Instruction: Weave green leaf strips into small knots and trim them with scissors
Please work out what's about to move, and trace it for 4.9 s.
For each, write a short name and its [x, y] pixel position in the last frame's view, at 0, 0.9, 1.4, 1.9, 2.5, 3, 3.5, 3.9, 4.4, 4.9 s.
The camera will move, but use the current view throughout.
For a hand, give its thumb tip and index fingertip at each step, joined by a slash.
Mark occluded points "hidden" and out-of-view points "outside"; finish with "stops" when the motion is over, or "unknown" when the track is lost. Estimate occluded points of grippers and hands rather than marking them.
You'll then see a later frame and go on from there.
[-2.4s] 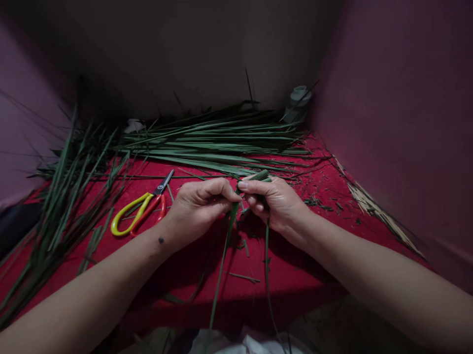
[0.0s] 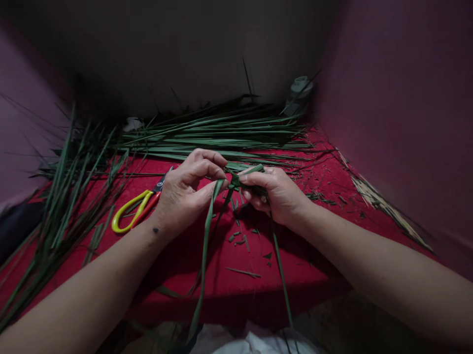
left hand: [231, 184]/[228, 184] [228, 181]/[225, 183] [229, 181]/[225, 183] [229, 181]/[225, 183] [229, 183]/[227, 184] [233, 188]/[236, 192] [232, 190]/[236, 195] [236, 193]/[237, 201] [237, 192]/[240, 196] [233, 190]/[234, 192]

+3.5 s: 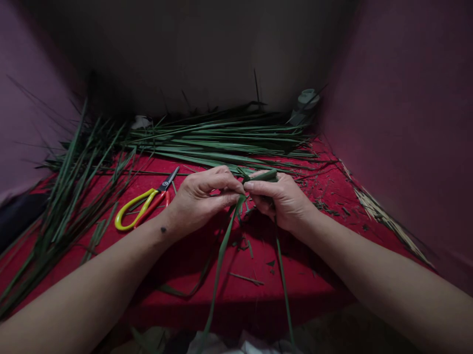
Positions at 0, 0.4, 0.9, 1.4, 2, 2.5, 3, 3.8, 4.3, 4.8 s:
knotted green leaf strip: [245, 183] [246, 183] [245, 181] [246, 181] [247, 181] [242, 186] [239, 189] [241, 200] [243, 195] [246, 189]
left hand: [241, 194]/[245, 199] [244, 198]/[245, 205] [246, 197]/[249, 201] [242, 194]/[242, 197] [241, 194]/[243, 196] [238, 185]/[242, 184] [238, 181]/[236, 184] [233, 150]/[232, 155] [183, 134]/[185, 132] [204, 145]/[216, 143]
right hand: [244, 184]/[255, 190] [245, 185]/[252, 188] [248, 182]/[253, 186] [253, 179]/[253, 184] [254, 178]/[255, 183] [245, 189]/[255, 192] [238, 194]/[247, 197] [236, 207]/[248, 209] [240, 203]/[251, 206] [246, 197]/[256, 201]

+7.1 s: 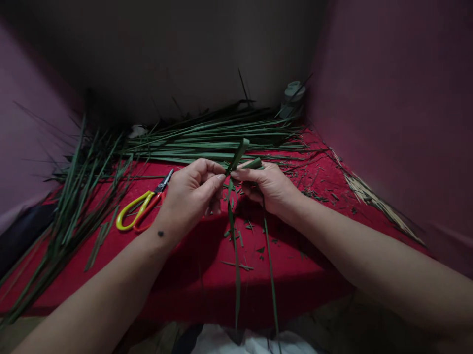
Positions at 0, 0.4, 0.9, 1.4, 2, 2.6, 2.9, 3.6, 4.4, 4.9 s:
left hand: [230, 178]/[227, 175] [227, 179]/[226, 182] [231, 181]/[231, 182] [235, 184]/[234, 183] [231, 188]/[235, 181] [234, 176]/[233, 185] [231, 179]/[232, 179] [233, 187]/[233, 169] [237, 200]/[231, 191] [234, 202]/[238, 170]
right hand: [233, 174]/[240, 173] [232, 178]/[241, 177] [233, 177]/[239, 175] [236, 178]/[245, 179] [239, 178]/[246, 176] [238, 178]/[246, 177] [238, 180]/[248, 180] [242, 179]/[244, 181] [235, 181]/[239, 175] [239, 172]/[238, 162]

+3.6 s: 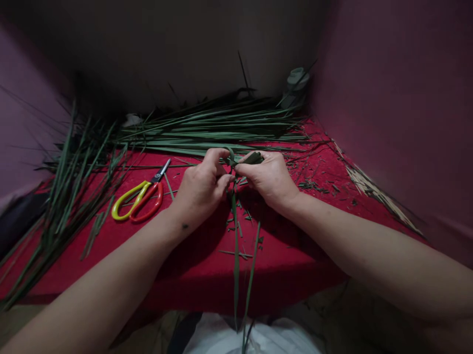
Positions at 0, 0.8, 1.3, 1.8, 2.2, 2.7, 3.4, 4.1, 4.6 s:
knotted green leaf strip: [234, 163] [228, 165] [235, 158] [238, 155] [238, 153] [231, 159] [232, 163] stops
left hand: [231, 177]/[232, 158] [236, 190]/[229, 180] [232, 191]/[237, 159] [232, 187]/[239, 156] [228, 197]/[236, 164] [232, 152]/[234, 156] [235, 169]/[237, 168] [232, 180]/[238, 167] [231, 171]/[231, 171]
right hand: [241, 168]/[243, 170] [233, 170]/[238, 163] [238, 161]/[236, 150] [241, 157]/[240, 146] [242, 156]/[243, 147] [236, 162]/[241, 157] [234, 167]/[235, 162] [239, 167]/[236, 156] [239, 169]/[234, 156]

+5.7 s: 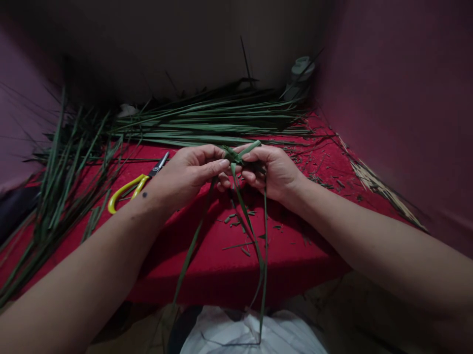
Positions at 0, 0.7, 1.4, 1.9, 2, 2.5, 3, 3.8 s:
left hand: [234, 166]/[235, 166] [232, 157]/[231, 153] [235, 168]/[241, 165] [236, 170]/[238, 174] [237, 172]/[235, 181] [239, 165]/[237, 169] [233, 163]/[227, 168] [227, 160]/[221, 170]
right hand: [245, 159]/[235, 152] [243, 152]/[238, 153] [241, 151]/[240, 150] [233, 157]/[241, 157] [234, 158]/[244, 160] [234, 157]/[243, 161] [241, 140]/[235, 153] [239, 153]/[230, 157]

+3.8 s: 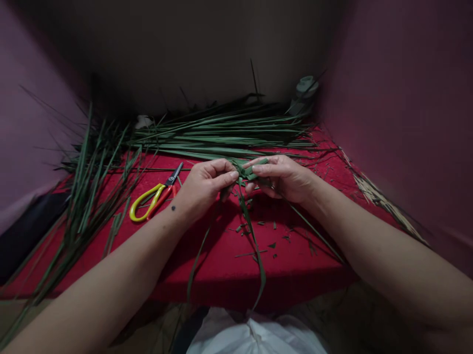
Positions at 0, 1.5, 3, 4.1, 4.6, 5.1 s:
knotted green leaf strip: [243, 173] [246, 186] [246, 185] [246, 184] [247, 182] [247, 178]
left hand: [241, 175]/[235, 183] [248, 188]/[241, 192] [248, 187]/[242, 191] [248, 189]/[242, 190] [247, 184]/[241, 190] [248, 181]/[242, 185]
right hand: [253, 170]/[243, 171] [247, 184]/[252, 189] [245, 181]/[250, 185] [245, 183]/[251, 182] [247, 178]/[252, 179] [247, 175]/[251, 176]

